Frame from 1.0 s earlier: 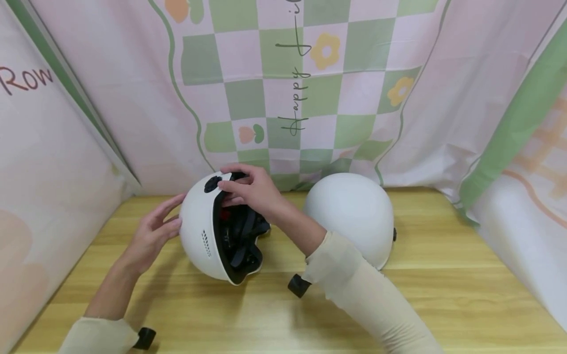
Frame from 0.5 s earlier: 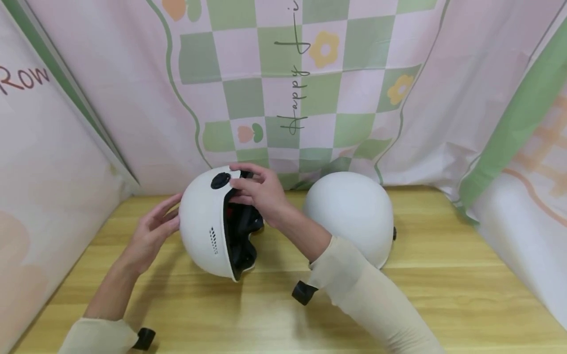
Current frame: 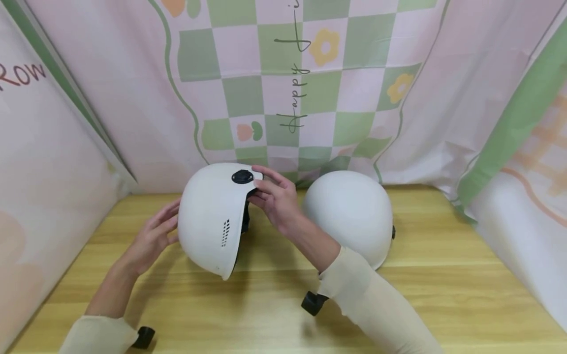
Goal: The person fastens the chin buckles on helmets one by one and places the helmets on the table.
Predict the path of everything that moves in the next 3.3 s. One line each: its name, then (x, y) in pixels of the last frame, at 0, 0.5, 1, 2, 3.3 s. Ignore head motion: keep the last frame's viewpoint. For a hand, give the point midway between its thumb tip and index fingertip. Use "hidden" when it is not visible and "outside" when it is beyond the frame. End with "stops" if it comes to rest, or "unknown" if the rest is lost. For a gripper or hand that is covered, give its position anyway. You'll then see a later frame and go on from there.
white helmet: (220, 219) (224, 219) (227, 221) (235, 227) hidden
left hand: (193, 208) (194, 206) (198, 207) (205, 216) unknown
right hand: (264, 175) (276, 184) (280, 190) (283, 196) unknown

